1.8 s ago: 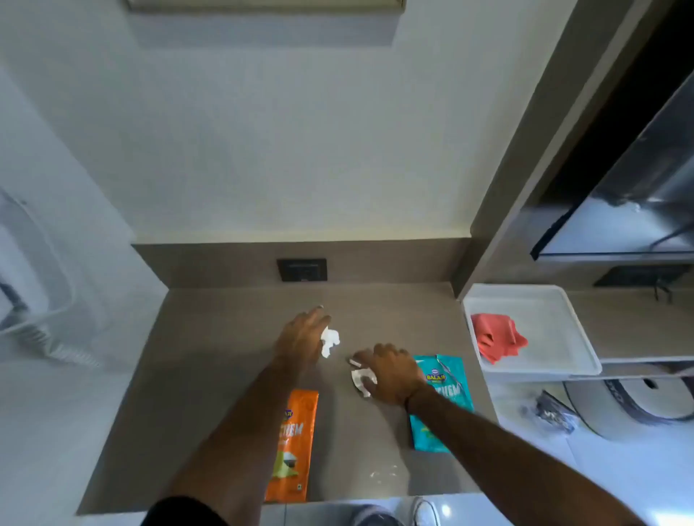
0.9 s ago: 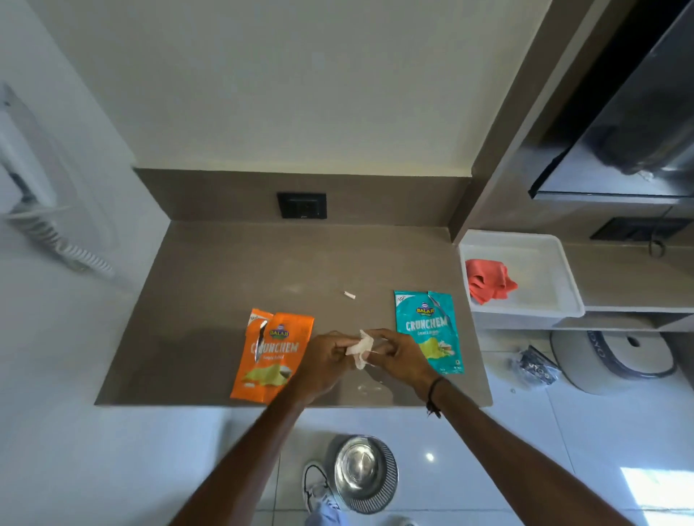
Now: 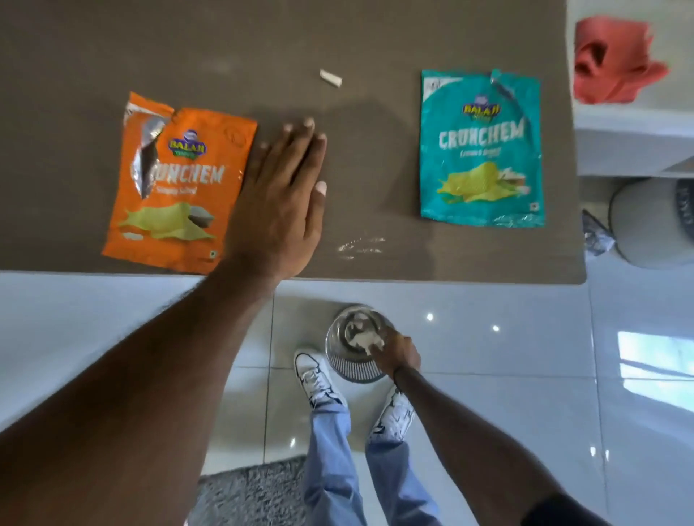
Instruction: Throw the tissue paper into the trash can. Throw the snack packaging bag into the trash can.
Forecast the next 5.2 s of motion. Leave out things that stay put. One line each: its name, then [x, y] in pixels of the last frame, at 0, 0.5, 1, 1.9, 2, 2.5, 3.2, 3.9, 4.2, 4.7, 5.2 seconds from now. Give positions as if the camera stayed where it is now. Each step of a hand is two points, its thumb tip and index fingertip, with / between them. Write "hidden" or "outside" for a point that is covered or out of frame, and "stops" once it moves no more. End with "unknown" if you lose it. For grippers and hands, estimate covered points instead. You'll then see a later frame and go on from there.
crumpled white tissue: [362, 341] [348, 349] stops
orange snack bag: [179, 187] [179, 187] [194, 191] [444, 136] [448, 153] [454, 170] [452, 258] [383, 341] [371, 332] [362, 335] [362, 335]
teal snack bag: [481, 150] [481, 150] [481, 150] [481, 150] [481, 150] [470, 228] [449, 359] [395, 351] [388, 344] [380, 336] [380, 336]
white cigarette butt: [331, 78] [331, 78] [331, 78] [331, 78] [331, 78] [331, 78] [331, 78] [331, 78] [331, 78] [331, 78] [360, 188]
left hand: [316, 184]/[314, 136] [312, 184]/[309, 141] [123, 156]/[100, 144] [445, 73]/[435, 78] [445, 110]/[434, 115] [495, 148]/[479, 121] [453, 325]/[460, 273] [246, 172]/[223, 131] [245, 169]/[220, 123] stops
right hand: [372, 348]/[378, 331] [383, 373]/[379, 360] [219, 179]/[240, 182] [490, 93]/[494, 84] [511, 115]/[526, 99] [538, 135]/[524, 130] [555, 247]/[542, 219] [403, 350]/[391, 343] [382, 339]/[382, 333] [398, 196]/[400, 184] [333, 85]/[342, 93]

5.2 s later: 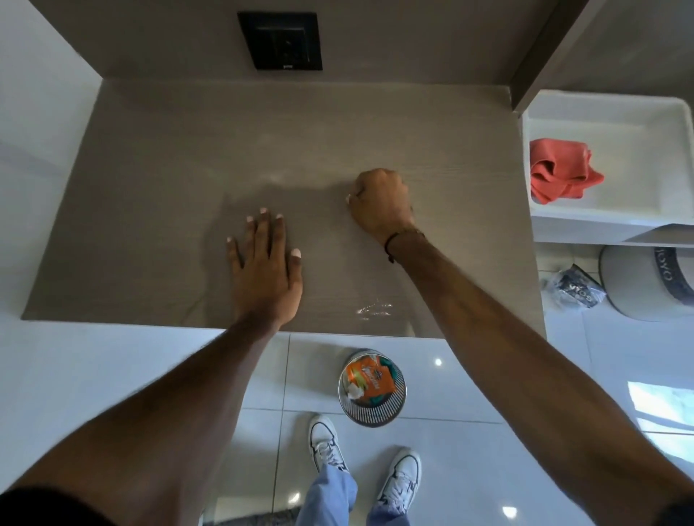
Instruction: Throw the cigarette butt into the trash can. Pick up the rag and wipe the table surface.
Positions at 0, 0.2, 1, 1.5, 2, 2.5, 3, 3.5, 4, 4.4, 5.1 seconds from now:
white cigarette butt: [373, 263] [381, 293] [412, 411] hidden hidden hidden hidden hidden hidden hidden hidden
red rag: [562, 169] [562, 169] [562, 169] [562, 169] [562, 169] [554, 176] [501, 213] [474, 233] stops
round steel trash can: [372, 388] [372, 388] [372, 388] [372, 388] [372, 388] [372, 388] [372, 388] [372, 388] [372, 388] [371, 387] [375, 448]
left hand: [289, 249]/[272, 218] [289, 251]/[271, 219] [292, 251]/[275, 219] [391, 212]/[367, 190] [564, 138]/[557, 135] [544, 172]/[555, 140] [486, 194]/[483, 174] [445, 312]/[458, 296] [342, 411]/[341, 400] [350, 393]/[340, 384] [330, 443]/[324, 430]
right hand: [355, 194]/[360, 197] [376, 250]/[375, 252] [404, 404]/[406, 401] [521, 292]/[546, 265] [619, 153]/[630, 155] [578, 165]/[582, 167] [534, 193]/[539, 209] [504, 322]/[512, 312] [405, 408]/[414, 401] [395, 397]/[399, 395] [421, 455]/[425, 448]

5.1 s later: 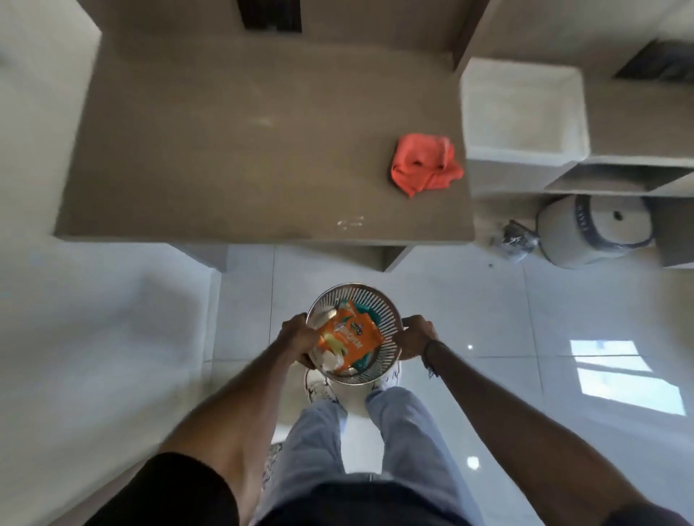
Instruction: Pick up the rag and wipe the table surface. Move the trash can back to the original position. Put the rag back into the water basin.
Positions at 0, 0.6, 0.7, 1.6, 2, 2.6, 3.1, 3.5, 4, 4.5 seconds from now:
red rag: [424, 164] [419, 164] [413, 166] [312, 258] [385, 210] [393, 208] stops
round steel trash can: [354, 334] [335, 302] [338, 300] [320, 295] [323, 297] [336, 310] [343, 323] [345, 326] [349, 338] [349, 338]
left hand: [319, 330]/[313, 327] [309, 301]/[296, 307] [311, 298]/[299, 305] [290, 298]/[284, 303] [302, 296]/[286, 303] [305, 315]/[305, 313] [325, 332]/[317, 323] [321, 347]/[325, 333] [332, 292]/[340, 281] [354, 209]/[347, 200]
right hand: [388, 332]/[391, 332] [407, 182]/[425, 153] [401, 175]/[426, 137] [328, 251]/[312, 241] [394, 189]/[393, 195] [372, 292]/[368, 292] [369, 321]/[369, 313] [369, 320]/[366, 315] [421, 286]/[411, 284] [411, 221]/[430, 207]

